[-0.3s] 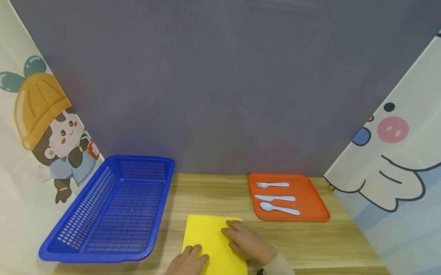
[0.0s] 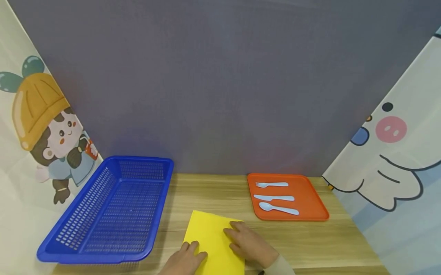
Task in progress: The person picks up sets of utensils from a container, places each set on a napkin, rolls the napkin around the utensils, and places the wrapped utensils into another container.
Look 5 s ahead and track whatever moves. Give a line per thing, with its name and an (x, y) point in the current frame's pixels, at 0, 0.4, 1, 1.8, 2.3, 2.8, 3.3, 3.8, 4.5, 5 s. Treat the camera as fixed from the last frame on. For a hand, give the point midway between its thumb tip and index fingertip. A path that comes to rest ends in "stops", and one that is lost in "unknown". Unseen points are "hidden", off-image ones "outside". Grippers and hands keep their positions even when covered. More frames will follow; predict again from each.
yellow napkin: (214, 243) (214, 240) (215, 237) (215, 237) (207, 234) stops
light blue plastic spoon: (278, 209) (278, 209) (278, 209) (278, 209) (278, 209) (278, 209) (271, 207) (270, 207) (260, 201) (236, 210)
left hand: (208, 272) (200, 263) (198, 250) (198, 248) (212, 244) (247, 235) (261, 230) (262, 230) (239, 238) (204, 245)
right hand: (229, 241) (232, 241) (234, 242) (234, 243) (240, 234) (268, 217) (279, 211) (281, 212) (267, 208) (244, 218)

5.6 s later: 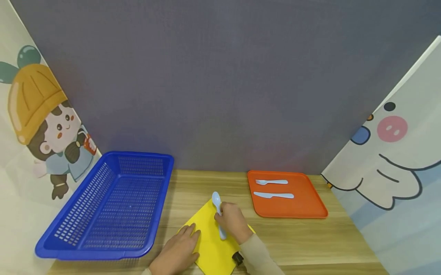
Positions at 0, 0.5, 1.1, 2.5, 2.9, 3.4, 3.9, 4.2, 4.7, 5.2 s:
light blue plastic spoon: (219, 213) (212, 215) stops
light blue plastic knife: (274, 195) (274, 195) (274, 195) (274, 195) (274, 195) (271, 195) (270, 194) (271, 194) (264, 191) (248, 193)
left hand: (200, 246) (200, 248) (200, 248) (227, 228) (255, 228) (265, 226) (260, 225) (261, 221) (262, 221) (238, 222)
right hand: (221, 217) (215, 220) (213, 220) (243, 209) (269, 202) (280, 198) (281, 197) (281, 197) (276, 195) (259, 199)

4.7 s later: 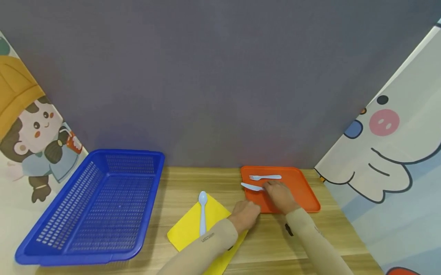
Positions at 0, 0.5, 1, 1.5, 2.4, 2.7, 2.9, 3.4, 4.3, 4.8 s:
light blue plastic knife: (258, 188) (242, 191) (225, 195) (215, 208) (209, 211) stops
left hand: (256, 217) (231, 219) (202, 232) (195, 240) (195, 241) (195, 241) (195, 241) (200, 234) (255, 216) (257, 214)
right hand: (269, 191) (253, 196) (232, 207) (219, 215) (214, 218) (213, 218) (212, 218) (217, 212) (268, 180) (269, 179)

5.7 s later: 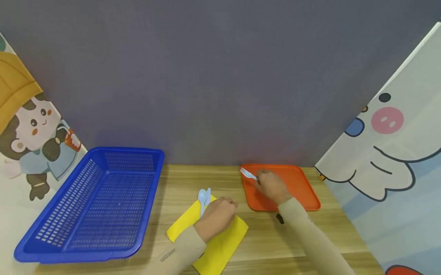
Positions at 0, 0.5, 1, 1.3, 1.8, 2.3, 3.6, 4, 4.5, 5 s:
yellow napkin: (215, 244) (215, 244) (215, 244) (215, 244) (215, 244) (215, 244) (208, 238) (208, 238) (208, 238) (210, 226)
light blue plastic fork: (254, 177) (232, 190) (218, 205) (214, 209) (212, 210) (216, 210) stops
left hand: (233, 214) (196, 232) (189, 240) (190, 241) (190, 241) (191, 241) (192, 262) (193, 261) (191, 252) (190, 237)
right hand: (260, 184) (238, 199) (223, 209) (219, 213) (218, 213) (219, 212) (228, 256) (227, 254) (225, 244) (229, 233)

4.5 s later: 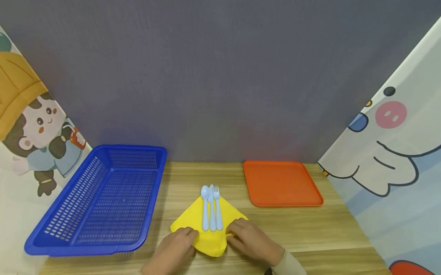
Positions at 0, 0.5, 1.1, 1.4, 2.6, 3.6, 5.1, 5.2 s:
yellow napkin: (210, 231) (212, 219) (212, 217) (212, 217) (211, 212) stops
left hand: (194, 247) (194, 232) (194, 224) (193, 224) (217, 231) stops
right hand: (228, 239) (231, 229) (236, 225) (235, 224) (224, 226) (233, 221) (228, 219) (226, 218)

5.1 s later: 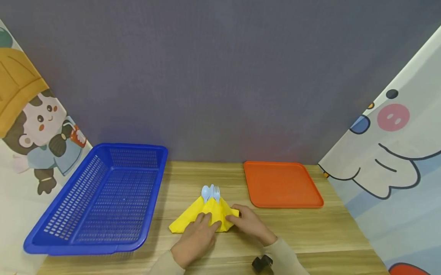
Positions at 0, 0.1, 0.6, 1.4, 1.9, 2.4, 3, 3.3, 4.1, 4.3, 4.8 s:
yellow napkin: (214, 214) (213, 214) (211, 212) (207, 211) (207, 213) (205, 213) (203, 214) (203, 213) (201, 213) (202, 213) (207, 211)
left hand: (219, 233) (219, 233) (218, 233) (213, 236) (205, 236) (208, 237) (205, 243) (198, 238) (183, 228) (185, 226) (201, 219)
right hand: (229, 220) (226, 219) (221, 215) (219, 219) (215, 221) (214, 222) (205, 225) stops

